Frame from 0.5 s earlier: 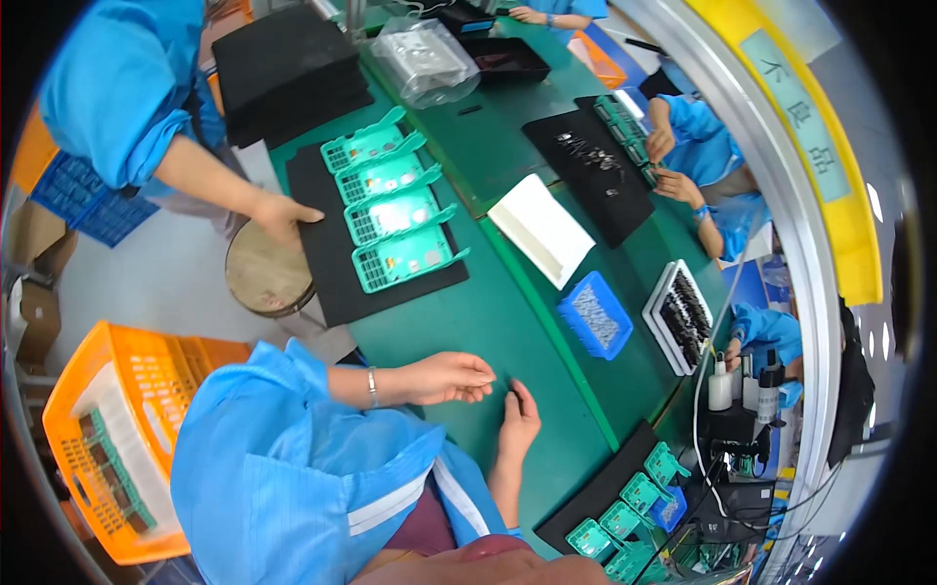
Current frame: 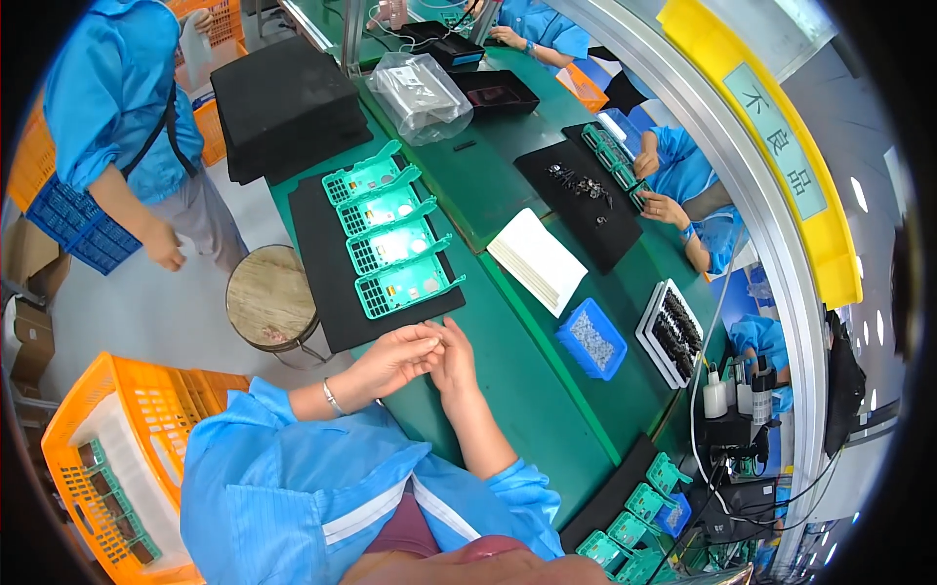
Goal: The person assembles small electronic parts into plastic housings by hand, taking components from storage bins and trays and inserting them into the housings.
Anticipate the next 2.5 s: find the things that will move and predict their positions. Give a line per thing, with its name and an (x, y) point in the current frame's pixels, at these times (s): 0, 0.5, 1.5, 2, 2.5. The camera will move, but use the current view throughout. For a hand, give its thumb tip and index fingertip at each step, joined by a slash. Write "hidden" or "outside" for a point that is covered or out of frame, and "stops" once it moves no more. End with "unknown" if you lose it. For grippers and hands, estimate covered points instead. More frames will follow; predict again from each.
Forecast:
black foam mat with four green housings: (375, 246) (392, 280) (508, 400) stops
tiny electronic component: hidden hidden (510, 386) (514, 404) (551, 433)
left hand: (425, 339)/(435, 336) (428, 334)/(438, 335) (501, 379)/(507, 382) (509, 396)/(514, 398) (505, 405)/(516, 408)
right hand: (438, 325)/(438, 316) (461, 333)/(462, 346) (543, 428)/(543, 421) (516, 410)/(516, 407) (555, 432)/(553, 435)

